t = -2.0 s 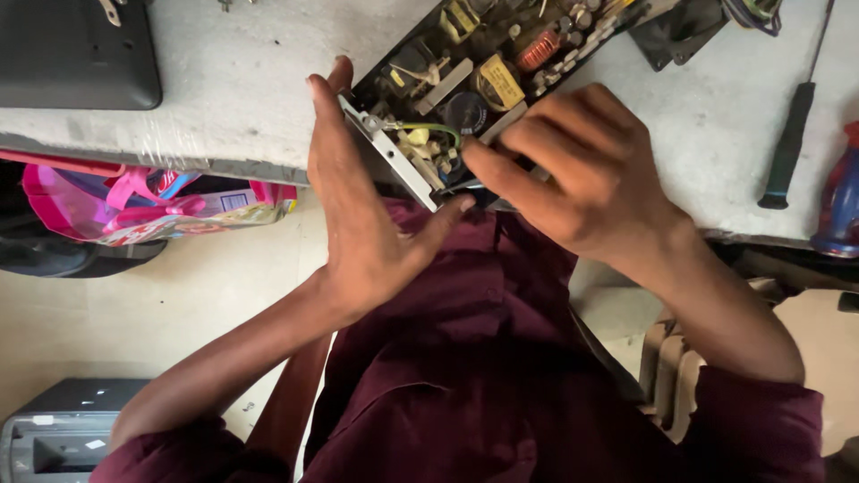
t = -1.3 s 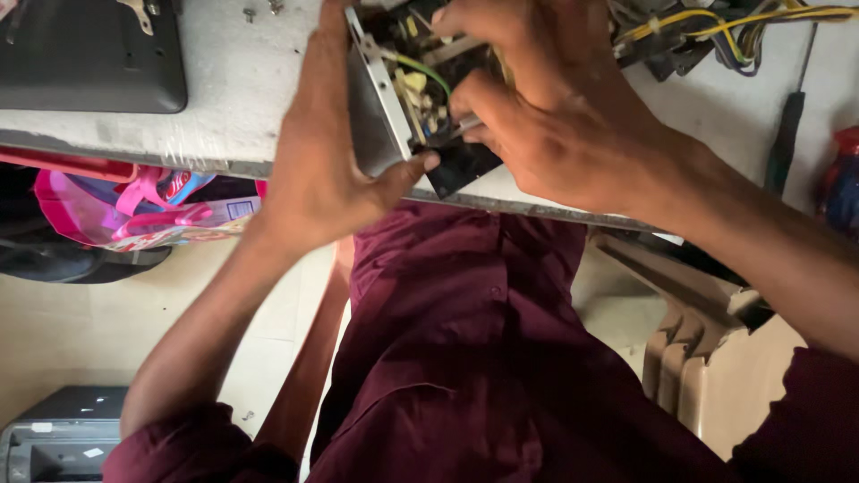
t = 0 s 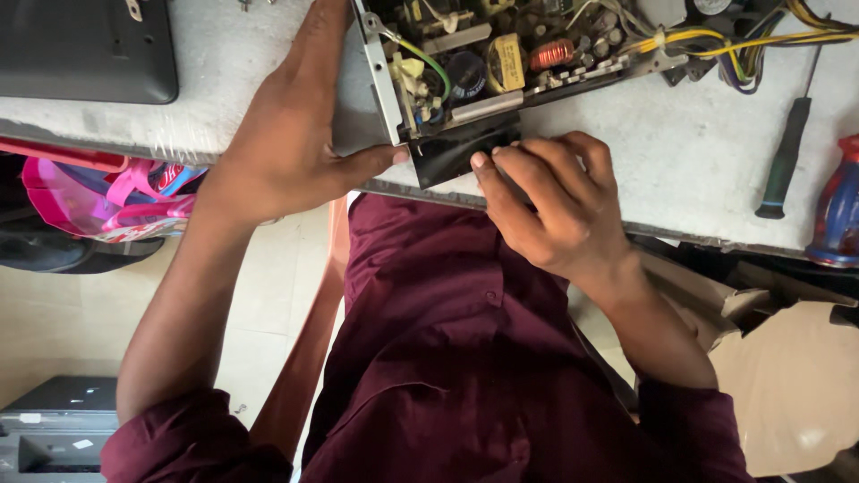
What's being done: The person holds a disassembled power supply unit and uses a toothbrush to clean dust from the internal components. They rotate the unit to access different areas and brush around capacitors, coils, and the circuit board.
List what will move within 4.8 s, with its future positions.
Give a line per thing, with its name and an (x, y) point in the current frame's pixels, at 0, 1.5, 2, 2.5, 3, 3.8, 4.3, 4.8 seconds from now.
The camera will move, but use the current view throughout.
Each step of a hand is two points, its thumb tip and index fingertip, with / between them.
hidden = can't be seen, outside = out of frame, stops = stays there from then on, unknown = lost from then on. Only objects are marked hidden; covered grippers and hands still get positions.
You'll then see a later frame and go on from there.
open power supply unit: (497, 56) (508, 51) (513, 43) (507, 49) (500, 51) (474, 17) (502, 8) (499, 19)
screwdriver with red and blue handle: (842, 195) (839, 180) outside outside outside stops
thin black screwdriver: (791, 134) (791, 134) (791, 134) (791, 134) (794, 146) outside outside outside
left hand: (395, 156)/outside (430, 153)/outside (434, 152)/outside (425, 152)/outside (419, 154)/outside (406, 139)/outside (427, 126)/outside (431, 128)/outside
right hand: (476, 158)/(459, 141) (823, 187)/outside (840, 197)/outside outside (751, 179)/(795, 158) outside outside outside

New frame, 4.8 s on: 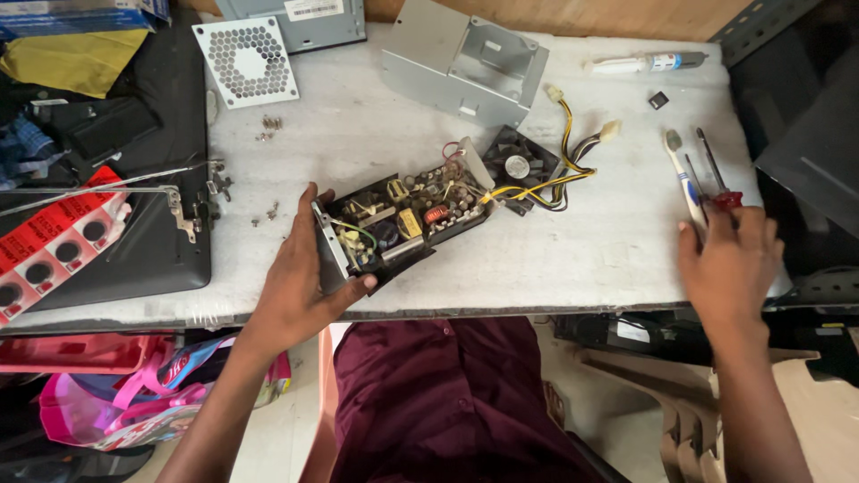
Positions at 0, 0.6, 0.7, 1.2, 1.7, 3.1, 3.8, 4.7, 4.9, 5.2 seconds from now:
open power supply unit: (403, 219) (405, 216) (401, 216) (408, 215) (419, 214) (429, 221) stops
white and blue toothbrush: (687, 188) (697, 174) (693, 170) (523, 158) (521, 163) (517, 157) (504, 153) (499, 152) (504, 153) (542, 142)
left hand: (376, 284)/(302, 183) (380, 297)/(303, 184) (379, 288)/(302, 182) (374, 283)/(319, 186) (351, 264)/(336, 191) (343, 270)/(349, 209) (343, 267)/(351, 210) stops
right hand: (682, 224)/(703, 216) (720, 206)/(713, 186) (727, 203)/(717, 182) (579, 164)/(549, 151) (577, 165)/(570, 160) (577, 161)/(577, 151) (551, 149)/(558, 137) (550, 155)/(550, 137) (557, 157)/(557, 142) (592, 142)/(591, 129)

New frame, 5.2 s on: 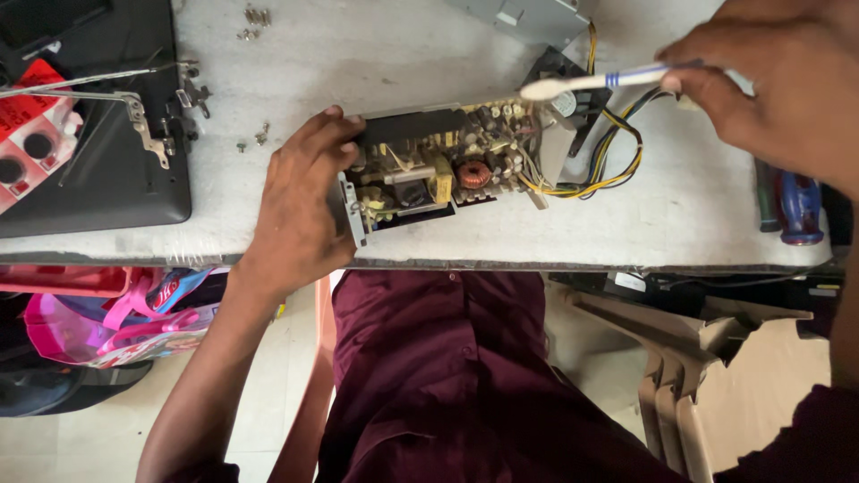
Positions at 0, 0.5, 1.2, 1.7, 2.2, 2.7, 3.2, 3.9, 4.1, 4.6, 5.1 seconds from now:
white and blue toothbrush: (625, 78) (637, 34) (593, 110) (557, 80) (565, 63) (562, 68) (575, 95) (565, 109) (539, 152) (503, 200) (478, 194)
right hand: (664, 78)/(667, 59) (688, 61)/(687, 38) (684, 133)/(652, 77) (618, 74)/(601, 54) (618, 58)/(606, 45) (612, 60)/(599, 52) (582, 83)/(573, 72) (596, 110)/(593, 92) (581, 163)/(586, 146) (519, 221)/(531, 213) (501, 202)/(516, 188)

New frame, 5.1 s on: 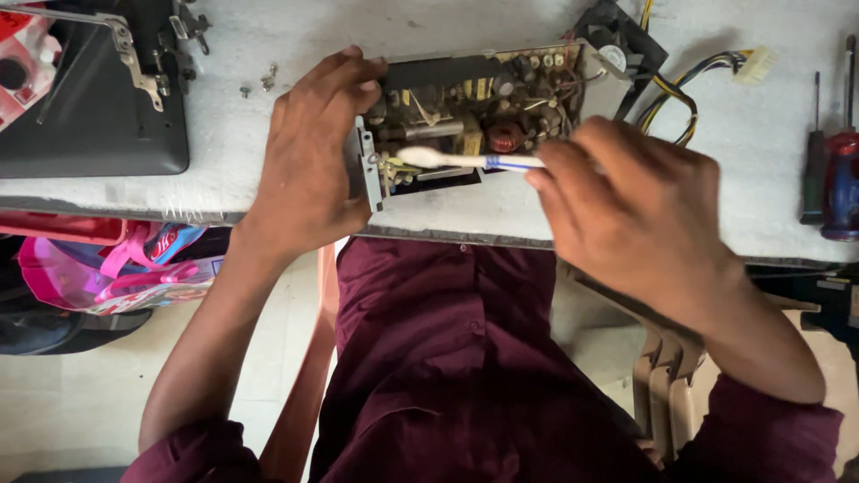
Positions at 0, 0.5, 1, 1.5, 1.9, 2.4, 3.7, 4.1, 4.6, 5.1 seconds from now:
white and blue toothbrush: (505, 162) (519, 173) (545, 169) (590, 165) (554, 133) (527, 130) (547, 191) (547, 195) (582, 175) (574, 185)
right hand: (530, 173)/(550, 157) (548, 175)/(570, 169) (567, 176)/(588, 169) (603, 175)/(616, 177) (561, 135)/(580, 146) (545, 141)/(563, 143) (563, 192)/(580, 189) (564, 202)/(585, 197) (609, 196)/(623, 202) (593, 198)/(613, 206)

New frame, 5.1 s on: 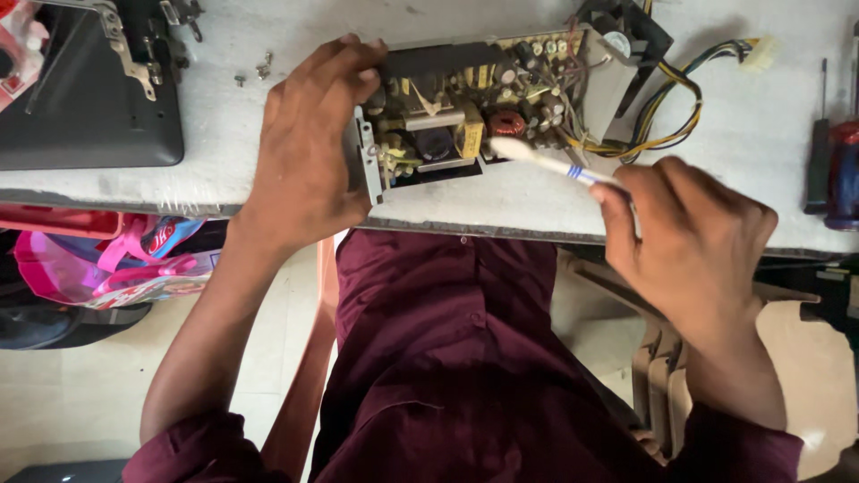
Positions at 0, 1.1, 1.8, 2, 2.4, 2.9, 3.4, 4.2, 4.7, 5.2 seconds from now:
white and blue toothbrush: (584, 176) (579, 162) (614, 178) (592, 164) (602, 172) (540, 190) (538, 173) (509, 171) (500, 178) (525, 194)
left hand: (364, 168)/(371, 76) (359, 168)/(372, 75) (368, 170)/(365, 77) (367, 169)/(365, 73) (360, 171)/(358, 65) (422, 168)/(341, 36) (414, 177)/(336, 18) (410, 177)/(335, 19) (404, 177)/(332, 27) (407, 178)/(338, 21)
right hand: (604, 190)/(624, 198) (587, 178)/(631, 186) (617, 195)/(656, 187) (593, 179)/(636, 178) (612, 181)/(634, 186) (550, 200)/(569, 198) (544, 182)/(567, 171) (514, 187)/(543, 178) (508, 193)/(536, 185) (535, 203)/(551, 199)

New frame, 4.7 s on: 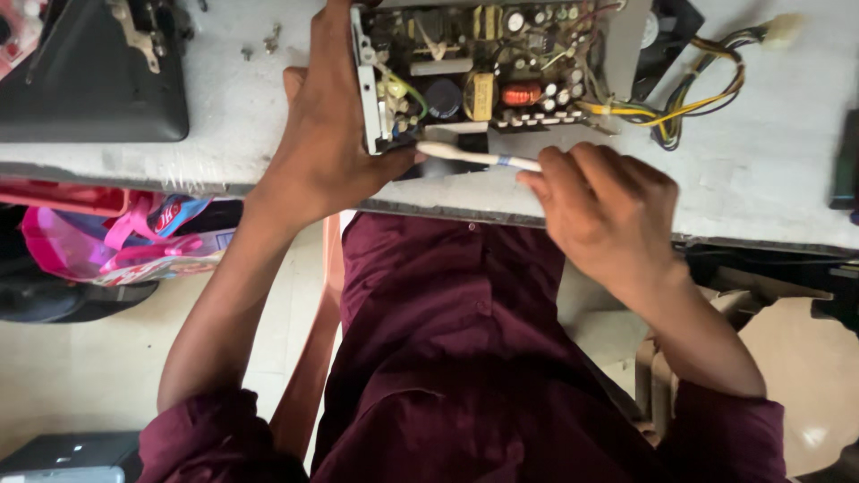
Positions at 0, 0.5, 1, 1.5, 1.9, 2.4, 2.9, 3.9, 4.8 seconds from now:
open power supply unit: (494, 72) (495, 78) (494, 79) (499, 79) (495, 78) (496, 84) (497, 86) (491, 95) (495, 97)
white and blue toothbrush: (513, 162) (539, 180) (562, 194) (520, 174) (511, 162) (510, 187) (478, 181) (523, 152) (513, 168)
left hand: (413, 159)/outside (416, 161)/outside (416, 159)/outside (416, 161)/(346, 0) (414, 163)/outside (417, 162)/(344, 5) (414, 166)/(349, 5) (412, 182)/(391, 78) (410, 178)/(392, 96)
right hand: (521, 179)/(551, 171) (549, 190)/(565, 186) (566, 196)/(590, 195) (527, 182)/(557, 179) (519, 178)/(548, 175) (527, 182)/(539, 178) (477, 206)/(489, 205) (540, 165)/(546, 146) (521, 188)/(522, 154)

